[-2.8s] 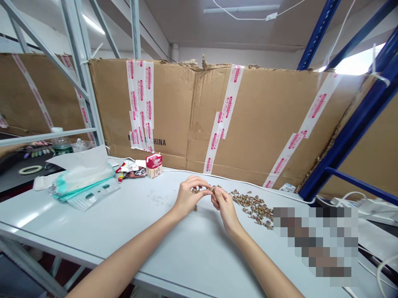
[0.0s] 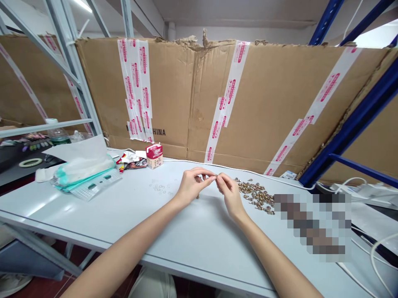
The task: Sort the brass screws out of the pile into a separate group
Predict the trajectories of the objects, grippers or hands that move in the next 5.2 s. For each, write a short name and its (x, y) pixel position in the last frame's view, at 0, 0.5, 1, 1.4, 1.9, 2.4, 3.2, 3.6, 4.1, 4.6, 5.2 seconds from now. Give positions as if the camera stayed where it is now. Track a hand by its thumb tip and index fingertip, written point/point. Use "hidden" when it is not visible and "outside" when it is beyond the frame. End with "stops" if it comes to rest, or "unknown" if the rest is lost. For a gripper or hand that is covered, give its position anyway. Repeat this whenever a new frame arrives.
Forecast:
left hand: (215, 178)/(215, 177) (213, 178)/(214, 179) (213, 177)/(213, 185) (212, 174)/(211, 186) (214, 178)/(214, 182) (213, 181)/(214, 180) stops

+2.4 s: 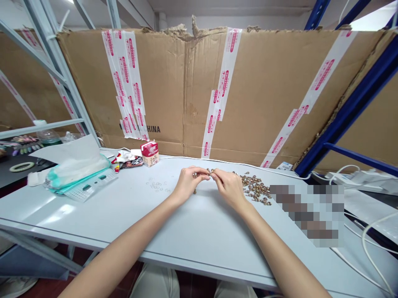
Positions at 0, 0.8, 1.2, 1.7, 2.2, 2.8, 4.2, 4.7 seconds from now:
small brass screw: (211, 172) (208, 172) (207, 172) (208, 172) (208, 173) (209, 172) (208, 173) (239, 180)
left hand: (209, 176)/(210, 175) (209, 175)/(209, 173) (207, 174)/(207, 173) (208, 174)/(209, 174) (209, 175)/(209, 173) (208, 174)/(210, 173) (209, 176)/(209, 175) (185, 171)/(184, 170)
right hand: (212, 174)/(213, 181) (210, 172)/(212, 182) (208, 173)/(211, 182) (211, 172)/(214, 184) (211, 172)/(214, 184) (211, 172)/(215, 184) (210, 172)/(214, 184) (239, 178)/(243, 184)

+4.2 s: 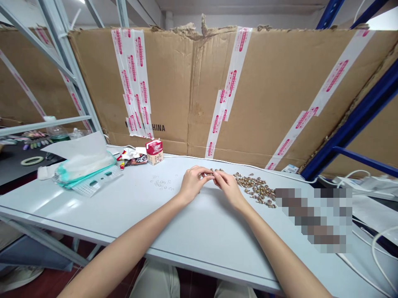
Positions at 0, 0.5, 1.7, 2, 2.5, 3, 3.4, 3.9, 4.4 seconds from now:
small brass screw: (213, 173) (243, 181) hidden hidden hidden hidden hidden hidden hidden
small brass screw: hidden hidden hidden (198, 186) (205, 164) (202, 163) (202, 161) (204, 159) (204, 158)
left hand: (214, 176)/(214, 175) (190, 170)/(188, 169) (180, 172)/(179, 171) (186, 170)/(187, 167) (195, 162)/(191, 162) (200, 162)/(198, 162) (201, 161)/(198, 163) (204, 158)/(202, 157) (204, 158)/(204, 156)
right hand: (215, 173)/(218, 185) (243, 179)/(247, 186) (199, 192)/(200, 186) (198, 189)/(200, 188) (204, 160)/(205, 158) (201, 161)/(204, 162) (203, 160)/(205, 162) (203, 159)/(204, 159) (205, 157)/(204, 161)

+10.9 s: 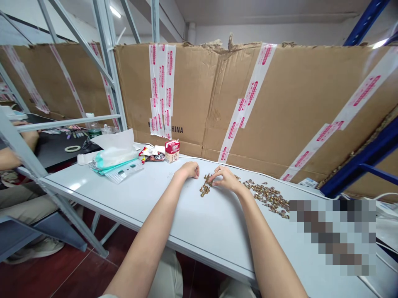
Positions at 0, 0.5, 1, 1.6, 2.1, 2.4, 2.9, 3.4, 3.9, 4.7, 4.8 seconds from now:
small brass screw: hidden (209, 185) (209, 186) (213, 173) (219, 167) (218, 165) (217, 162) (218, 161) (219, 160) (222, 155) (223, 155)
left hand: (196, 178)/(198, 176) (195, 174)/(198, 173) (197, 180)/(198, 177) (205, 170)/(205, 170) (216, 164)/(214, 165) (218, 164)/(216, 163) (217, 161)/(215, 159) (219, 160)/(218, 161) (220, 158)/(219, 158) (222, 155)/(222, 155) (223, 155)/(223, 155)
right hand: (212, 184)/(208, 181) (208, 189)/(205, 185) (211, 190)/(208, 187) (213, 174)/(213, 174) (218, 168)/(218, 169) (219, 165)/(220, 167) (218, 162)/(219, 163) (220, 160)/(220, 162) (221, 158)/(219, 167) (226, 153)/(225, 164) (227, 152)/(225, 164)

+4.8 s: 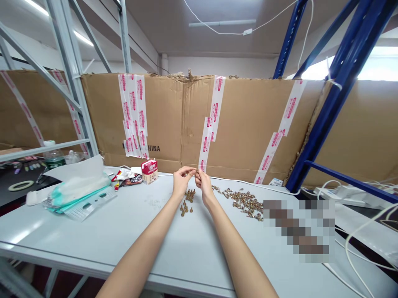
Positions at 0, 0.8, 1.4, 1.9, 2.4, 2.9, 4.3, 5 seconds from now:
right hand: (199, 168)/(200, 178) (200, 166)/(202, 178) (201, 165)/(202, 177) (200, 166)/(197, 175) (200, 166)/(201, 178) (201, 165)/(200, 177) (196, 168)/(195, 171) (198, 166)/(196, 174)

